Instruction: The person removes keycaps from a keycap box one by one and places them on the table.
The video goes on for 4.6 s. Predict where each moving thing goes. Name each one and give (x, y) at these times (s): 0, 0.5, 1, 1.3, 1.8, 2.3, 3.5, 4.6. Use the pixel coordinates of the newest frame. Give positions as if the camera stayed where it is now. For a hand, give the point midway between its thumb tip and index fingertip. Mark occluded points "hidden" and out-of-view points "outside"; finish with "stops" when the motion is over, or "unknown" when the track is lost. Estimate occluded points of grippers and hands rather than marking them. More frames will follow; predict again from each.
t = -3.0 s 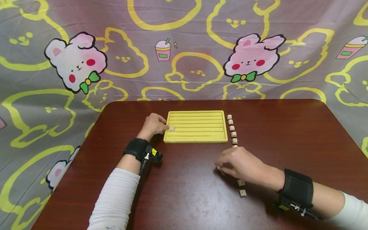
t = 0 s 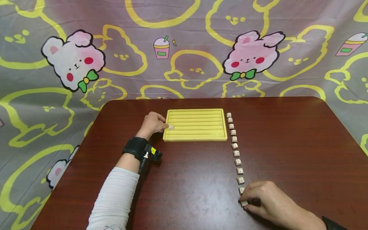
right hand: (231, 201) (232, 200) (232, 200) (231, 196) (215, 176) (193, 154) (166, 129) (162, 128)

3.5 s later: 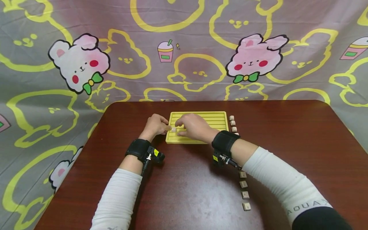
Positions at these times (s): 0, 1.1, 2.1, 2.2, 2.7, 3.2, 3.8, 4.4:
small beige keycap: (174, 129) (174, 131) (173, 131) (173, 131) (175, 130) (181, 134) (196, 144) (210, 161)
right hand: (169, 130) (165, 129) (167, 129) (167, 130) (169, 130) (174, 133) (187, 144) (201, 159)

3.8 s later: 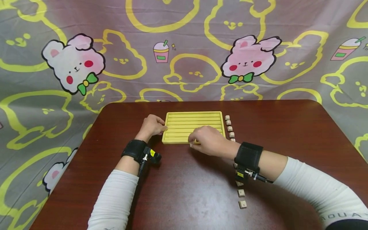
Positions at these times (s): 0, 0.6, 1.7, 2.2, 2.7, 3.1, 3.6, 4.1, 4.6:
small beige keycap: (191, 144) (206, 161) (228, 179) (236, 191) (240, 205) (243, 212) (246, 216) stops
right hand: (183, 144) (196, 159) (218, 178) (224, 189) (228, 203) (230, 210) (232, 214) stops

